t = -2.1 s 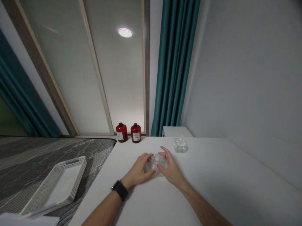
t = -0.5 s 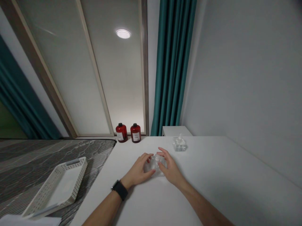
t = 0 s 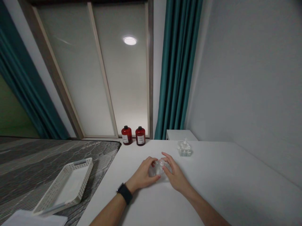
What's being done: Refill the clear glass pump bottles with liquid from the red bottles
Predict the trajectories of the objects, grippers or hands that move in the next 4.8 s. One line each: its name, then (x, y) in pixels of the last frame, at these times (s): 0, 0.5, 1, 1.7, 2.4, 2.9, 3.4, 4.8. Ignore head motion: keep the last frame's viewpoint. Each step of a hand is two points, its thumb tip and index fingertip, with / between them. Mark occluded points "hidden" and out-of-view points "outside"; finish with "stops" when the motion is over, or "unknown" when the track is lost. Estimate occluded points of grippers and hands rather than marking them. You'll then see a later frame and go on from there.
clear square glass bottle: (159, 170) (158, 170) (159, 168) (159, 166) (157, 161) (153, 143) stops
white pump head: (161, 163) (161, 163) (161, 161) (161, 159) (158, 154) (152, 138) stops
red bottle with white label: (127, 136) (127, 136) (127, 136) (127, 136) (127, 136) (127, 136) (127, 136) (143, 151)
small black bottle cap: (126, 127) (126, 127) (126, 127) (126, 127) (126, 127) (126, 127) (126, 127) (142, 142)
left hand: (158, 177)/(159, 162) (157, 177)/(159, 162) (159, 175)/(159, 161) (160, 173)/(159, 160) (149, 160)/(149, 155) (149, 165)/(152, 160) (148, 161)/(151, 161) (144, 151)/(143, 141)
right hand: (163, 166)/(161, 154) (162, 166)/(160, 155) (162, 164)/(161, 154) (162, 163)/(161, 154) (161, 166)/(160, 151) (153, 144)/(153, 136) (158, 141)/(158, 137) (158, 148)/(155, 148)

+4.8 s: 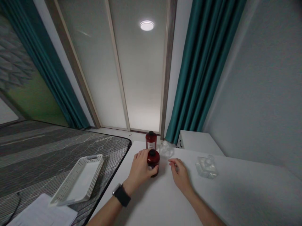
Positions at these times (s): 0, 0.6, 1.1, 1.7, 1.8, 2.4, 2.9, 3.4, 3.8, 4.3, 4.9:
clear square glass bottle: (207, 168) (207, 168) (206, 167) (202, 167) (198, 169) (175, 187) (173, 188) (173, 188) (171, 190) (177, 191) (178, 191)
white pump head: (208, 162) (208, 162) (210, 163) (205, 161) (200, 164) (175, 179) (174, 180) (174, 181) (173, 182) (178, 184) (179, 184)
red bottle with white label: (153, 163) (162, 170) (162, 169) (162, 168) (161, 167) (157, 164) stops
small black bottle cap: (152, 153) (163, 159) (163, 159) (163, 157) (162, 156) (159, 153) stops
left hand: (155, 165)/(154, 152) (166, 179)/(159, 158) (164, 174)/(160, 157) (164, 173)/(159, 156) (163, 171)/(158, 155) (154, 169)/(151, 154) (171, 189)/(173, 183) (174, 188)/(178, 181) (176, 190)/(174, 189) (177, 201)/(177, 182) (176, 201)/(176, 183)
right hand: (171, 162)/(168, 162) (184, 175)/(179, 174) (210, 169)/(214, 166) (200, 165)/(207, 160) (195, 168)/(202, 162) (175, 199)/(174, 175) (174, 201)/(171, 178) (173, 206)/(173, 171) (173, 207)/(173, 169) (184, 199)/(180, 169) (179, 193)/(179, 170)

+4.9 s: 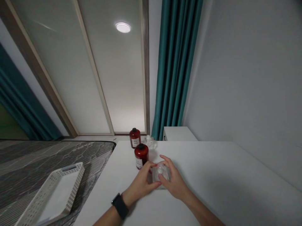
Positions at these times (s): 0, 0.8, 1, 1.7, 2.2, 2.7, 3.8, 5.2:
white pump head: (161, 169) (160, 169) (161, 169) (160, 169) (161, 168) (160, 166) (169, 159) (171, 158)
right hand: (160, 175)/(159, 157) (161, 174)/(159, 157) (163, 173)/(161, 155) (164, 178)/(159, 156) (160, 175)/(160, 154) (160, 172)/(164, 151) (166, 161)/(165, 159) (168, 159)/(172, 147)

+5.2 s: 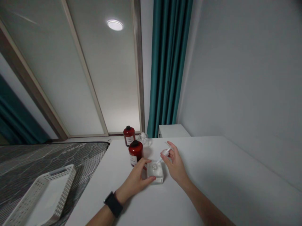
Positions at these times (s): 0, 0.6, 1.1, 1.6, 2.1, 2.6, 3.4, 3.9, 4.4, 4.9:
clear square glass bottle: (155, 173) (155, 173) (155, 173) (155, 173) (155, 172) (156, 172) (156, 172) (155, 172) (154, 172) (157, 166)
white pump head: (165, 153) (165, 153) (166, 153) (168, 152) (165, 153) (174, 149) (176, 149) (174, 153) stops
left hand: (153, 177)/(152, 164) (154, 177)/(152, 164) (153, 177)/(152, 164) (153, 177)/(153, 163) (153, 177)/(153, 164) (153, 176)/(153, 164) (152, 176)/(152, 164) (139, 164)/(140, 157) (143, 158)/(129, 142) (142, 159)/(134, 145)
right hand: (162, 154)/(166, 143) (162, 155)/(165, 144) (163, 155)/(166, 144) (164, 154)/(167, 143) (162, 156)/(166, 142) (173, 150)/(173, 141) (174, 150)/(173, 144) (152, 177)/(150, 157) (154, 184)/(151, 163) (156, 176)/(156, 158)

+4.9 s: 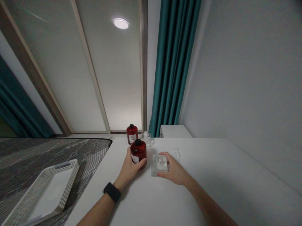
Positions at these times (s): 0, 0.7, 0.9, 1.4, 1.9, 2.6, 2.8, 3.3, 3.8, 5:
clear square glass bottle: (160, 165) (162, 160) (161, 159) (163, 158) (159, 163) (163, 161) stops
red bottle with white label: (138, 154) (143, 158) (143, 157) (144, 159) (142, 158) (150, 166) (149, 165) (149, 163) (151, 165) (148, 161)
small black bottle cap: (138, 143) (143, 148) (145, 147) (151, 153) (146, 149) (161, 166) (160, 164) (159, 162) (162, 164) (165, 157)
left hand: (144, 157)/(137, 143) (151, 167)/(142, 147) (149, 165)/(142, 146) (145, 167)/(144, 147) (146, 164)/(141, 146) (151, 174)/(152, 154) (150, 172)/(151, 154) (151, 172)/(150, 153) (152, 173)/(151, 154) (147, 168)/(147, 151)
right hand: (158, 175)/(158, 157) (158, 168)/(162, 151) (158, 167)/(162, 150) (160, 165)/(163, 149) (158, 170)/(161, 153) (159, 168)/(157, 163) (160, 169)/(155, 167) (160, 168)/(155, 160) (160, 167)/(158, 162) (164, 160)/(161, 156)

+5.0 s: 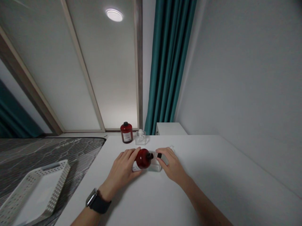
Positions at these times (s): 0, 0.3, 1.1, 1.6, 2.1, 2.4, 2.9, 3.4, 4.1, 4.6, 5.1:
clear square glass bottle: (155, 163) (155, 163) (155, 163) (155, 163) (154, 162) (153, 161) (156, 157) (157, 154) (154, 159) stops
red bottle with white label: (142, 159) (139, 158) (140, 158) (140, 158) (139, 157) (139, 157) (135, 154) (137, 155) (137, 159) stops
small black bottle cap: (159, 155) (173, 147) (180, 150) stops
left hand: (141, 166)/(141, 149) (142, 165)/(138, 147) (142, 164)/(139, 147) (142, 165)/(138, 147) (142, 164)/(137, 147) (142, 164)/(137, 146) (138, 161)/(133, 144) (138, 162)/(135, 145) (137, 167)/(139, 151) (139, 170)/(138, 150) (140, 169)/(138, 150)
right hand: (159, 158)/(155, 154) (173, 150)/(174, 150) (178, 151)/(176, 147) (179, 149)/(176, 142) (151, 166)/(155, 147) (151, 169)/(155, 149) (151, 165)/(157, 148) (154, 162)/(159, 145) (152, 168)/(155, 146) (152, 168)/(156, 143) (153, 167)/(156, 142)

